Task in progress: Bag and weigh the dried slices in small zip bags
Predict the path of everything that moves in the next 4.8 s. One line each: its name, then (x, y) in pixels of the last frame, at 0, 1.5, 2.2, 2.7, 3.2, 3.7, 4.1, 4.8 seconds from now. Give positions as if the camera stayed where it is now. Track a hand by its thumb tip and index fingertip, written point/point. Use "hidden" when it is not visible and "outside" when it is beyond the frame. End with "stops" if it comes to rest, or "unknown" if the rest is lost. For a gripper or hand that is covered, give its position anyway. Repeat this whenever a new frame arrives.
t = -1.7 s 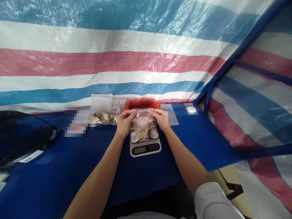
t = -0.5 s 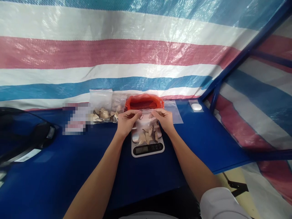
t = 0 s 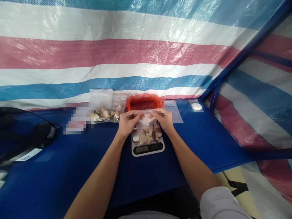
left hand: (145, 114)/(143, 115) (147, 115)/(144, 114) (147, 115)/(145, 114) (146, 115)/(144, 114) (145, 114)/(144, 116) (144, 114)/(144, 118) (143, 113)/(142, 117) (136, 109)/(138, 115)

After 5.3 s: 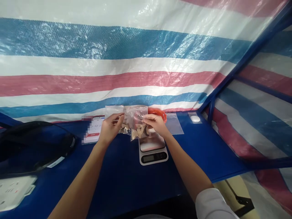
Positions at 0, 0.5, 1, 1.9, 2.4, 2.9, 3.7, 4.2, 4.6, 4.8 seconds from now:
small clear zip bag: (138, 122) (124, 119) (124, 119) stops
bunch of dried slices: (139, 131) (125, 125) (122, 126) (127, 126) stops
left hand: (125, 116)/(125, 115) (119, 120)/(119, 114) (118, 120)/(120, 115) (125, 124)/(124, 118) (137, 145)/(137, 138) (136, 148)/(135, 138) unknown
right hand: (142, 120)/(142, 119) (127, 113)/(125, 112) (122, 118)/(120, 114) (141, 125)/(139, 121) (169, 137)/(166, 132) (168, 140)/(165, 132) (169, 140)/(166, 134) (169, 140)/(166, 134) (168, 138)/(165, 133) (168, 135)/(164, 132)

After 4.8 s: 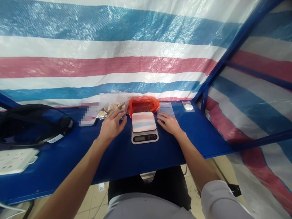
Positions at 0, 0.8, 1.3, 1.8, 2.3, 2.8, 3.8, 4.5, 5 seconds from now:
small clear zip bag: (118, 105) (119, 106) (121, 106) (138, 114) (140, 116) stops
bunch of dried slices: (118, 108) (122, 111) (119, 112) (134, 118) (133, 120) (135, 120) (136, 122) (135, 123) (135, 120)
left hand: (126, 117)/(127, 114) (120, 111)/(125, 106) (126, 109)/(126, 104) (134, 115)/(133, 110) (132, 115)/(130, 111) (136, 113)/(137, 111) (145, 110)/(143, 114) (143, 113)/(142, 115) (138, 113)/(136, 114)
right hand: (159, 121)/(156, 118) (158, 122)/(155, 119) (157, 117)/(152, 115) (148, 110)/(147, 104) (149, 112)/(150, 110) (144, 109)/(146, 108) (144, 113)/(144, 114) (144, 113)/(144, 115) (148, 110)/(147, 111)

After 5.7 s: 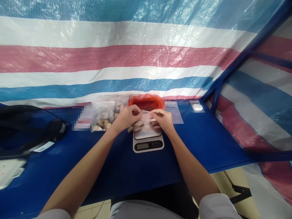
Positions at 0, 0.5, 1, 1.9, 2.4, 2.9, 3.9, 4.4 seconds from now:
small clear zip bag: (143, 121) (142, 122) (142, 119) (138, 114) (142, 104) (138, 98) stops
bunch of dried slices: (137, 125) (136, 125) (136, 124) (135, 120) (140, 110) (133, 100) (138, 100) (137, 100)
left hand: (141, 115)/(139, 116) (141, 116)/(141, 110) (144, 121)/(145, 111) (144, 117)/(142, 107) (139, 109)/(136, 106) (134, 99)/(131, 95) (134, 93)/(133, 92) (133, 93)/(135, 93)
right hand: (150, 113)/(150, 113) (150, 113)/(150, 113) (151, 110)/(150, 109) (143, 105)/(141, 106) (152, 96)/(152, 97) (153, 89)/(153, 88) (150, 95)/(150, 97) (148, 99)/(148, 101)

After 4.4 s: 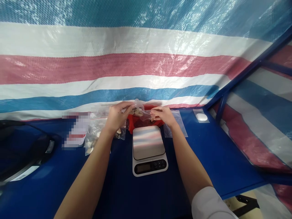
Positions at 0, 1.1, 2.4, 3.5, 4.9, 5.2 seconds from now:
small clear zip bag: (141, 111) (143, 112) (140, 110) (136, 108) (147, 129) (148, 131)
bunch of dried slices: (138, 112) (145, 115) (145, 115) (145, 117) hidden hidden
left hand: (134, 105)/(136, 105) (136, 109)/(138, 106) (130, 103)/(132, 102) (125, 101)/(125, 100) (137, 120)/(135, 121) (134, 122)/(130, 128)
right hand: (150, 111)/(150, 112) (151, 112)/(151, 113) (148, 112)/(149, 112) (144, 111)/(145, 113) (160, 124)/(160, 120) (162, 124)/(162, 122)

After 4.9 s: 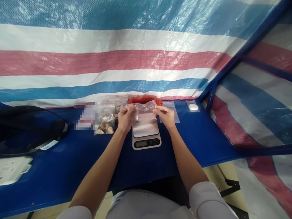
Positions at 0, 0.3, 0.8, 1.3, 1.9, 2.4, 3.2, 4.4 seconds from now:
small clear zip bag: (144, 114) (144, 115) (147, 116) (165, 114) (170, 109) (169, 110) (169, 110) (170, 112)
left hand: (135, 105)/(134, 107) (132, 107)/(130, 112) (144, 110)/(142, 107) (162, 109)/(162, 112) (170, 120)/(172, 118) (172, 124)/(171, 120) (171, 125)/(169, 120) (130, 131)/(133, 124)
right hand: (154, 109)/(155, 108) (156, 110)/(156, 109) (157, 110)/(157, 109) (172, 105)/(171, 103) (173, 101)/(173, 100) (173, 103)/(171, 100) (167, 111)/(163, 107) (163, 128)/(159, 122)

